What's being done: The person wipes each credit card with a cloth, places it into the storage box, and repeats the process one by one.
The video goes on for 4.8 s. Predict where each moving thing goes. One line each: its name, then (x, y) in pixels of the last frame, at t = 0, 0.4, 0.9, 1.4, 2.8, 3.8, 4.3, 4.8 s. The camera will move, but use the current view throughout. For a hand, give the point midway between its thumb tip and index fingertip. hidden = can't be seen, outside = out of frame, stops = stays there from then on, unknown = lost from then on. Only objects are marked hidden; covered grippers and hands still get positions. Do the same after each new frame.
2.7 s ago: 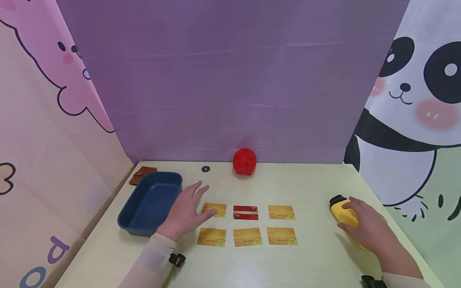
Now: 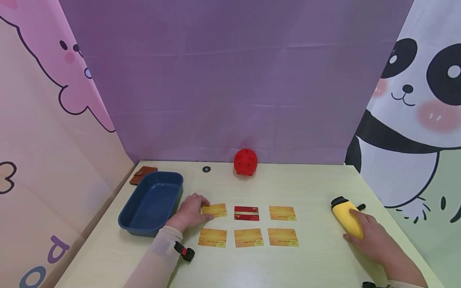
yellow bottle-shaped cleaner with black cap: (348, 218) (348, 218) (348, 218) (349, 218) (346, 217) (340, 201) (326, 192) (309, 188)
gold credit card: (214, 210) (213, 210) (213, 207) (214, 203) (216, 201) (220, 198) (224, 199) (228, 203)
left hand: (221, 208) (220, 207) (220, 204) (223, 199) (223, 196) (222, 192) (225, 193) (228, 196)
right hand: (352, 218) (353, 219) (353, 219) (355, 220) (355, 219) (348, 203) (334, 195) (317, 191)

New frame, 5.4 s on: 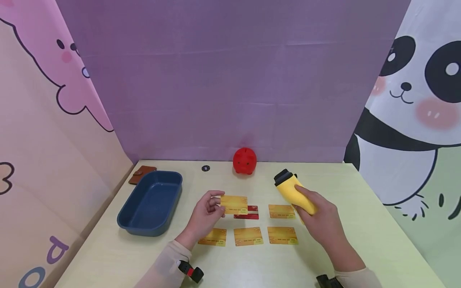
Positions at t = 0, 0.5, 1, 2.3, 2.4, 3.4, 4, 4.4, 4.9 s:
yellow bottle-shaped cleaner with black cap: (294, 191) (278, 200) (266, 206) (264, 211) (264, 211) (276, 202) stops
gold credit card: (234, 205) (238, 204) (243, 209) (243, 213) (243, 213) (241, 205) (241, 202) (234, 204) (235, 203)
left hand: (234, 198) (237, 200) (243, 203) (245, 206) (244, 206) (239, 201) (241, 203) (235, 200) (235, 202)
right hand: (302, 195) (288, 202) (278, 208) (277, 216) (277, 216) (288, 205) stops

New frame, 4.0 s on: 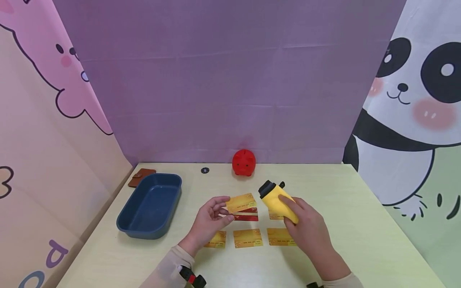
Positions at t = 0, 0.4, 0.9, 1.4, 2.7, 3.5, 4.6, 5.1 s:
yellow bottle-shaped cleaner with black cap: (278, 202) (278, 202) (278, 202) (276, 203) (259, 215) (258, 215) (262, 213) (274, 205)
gold credit card: (241, 203) (234, 205) (235, 205) (240, 209) (237, 213) (237, 213) (244, 215) (244, 213)
right hand: (290, 204) (289, 205) (289, 205) (287, 206) (272, 219) (271, 220) (276, 218) (285, 208)

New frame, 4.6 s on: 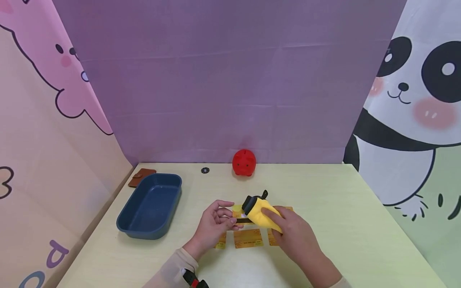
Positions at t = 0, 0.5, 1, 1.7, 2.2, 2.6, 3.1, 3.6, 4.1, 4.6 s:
yellow bottle-shaped cleaner with black cap: (262, 214) (274, 205) (282, 201) (298, 197) (300, 198) (300, 198) (300, 198) (303, 197) (308, 195) (315, 196)
gold credit card: (243, 215) (244, 213) (237, 206) (203, 182) (170, 177) (155, 183) (162, 197) (165, 205) stops
left hand: (244, 209) (240, 208) (234, 201) (202, 185) (173, 179) (159, 182) (163, 189) (163, 185) (169, 182) (187, 186)
right hand: (276, 218) (285, 208) (293, 204) (308, 201) (311, 200) (310, 201) (310, 201) (313, 200) (317, 199) (324, 200)

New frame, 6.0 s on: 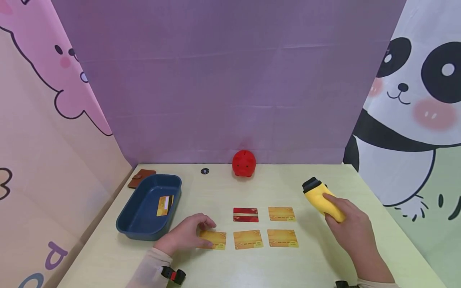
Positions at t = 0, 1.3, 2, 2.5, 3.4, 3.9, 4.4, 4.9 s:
yellow bottle-shaped cleaner with black cap: (323, 199) (322, 200) (320, 200) (320, 201) (315, 201) (305, 202) (293, 204) (281, 208)
gold credit card: (212, 240) (215, 238) (216, 233) (218, 227) (222, 212) (231, 216) (239, 220) (244, 221)
left hand: (224, 232) (220, 234) (222, 225) (222, 220) (221, 206) (230, 209) (236, 212) (239, 212)
right hand: (331, 203) (330, 203) (329, 203) (329, 204) (323, 204) (314, 205) (303, 207) (292, 211)

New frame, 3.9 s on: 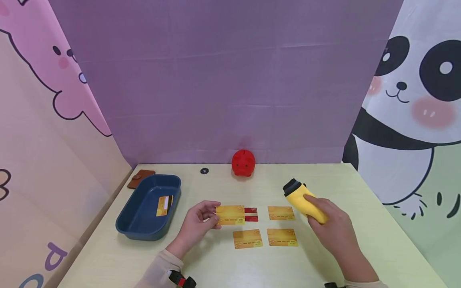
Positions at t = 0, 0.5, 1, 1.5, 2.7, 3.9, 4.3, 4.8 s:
yellow bottle-shaped cleaner with black cap: (304, 201) (292, 203) (280, 208) (270, 213) (265, 218) (287, 208) stops
gold credit card: (230, 215) (239, 220) (243, 220) (244, 219) (243, 220) (239, 218) stops
left hand: (229, 208) (236, 212) (239, 212) (241, 211) (242, 212) (236, 211) stops
right hand: (313, 204) (302, 206) (291, 210) (281, 215) (279, 222) (299, 211) stops

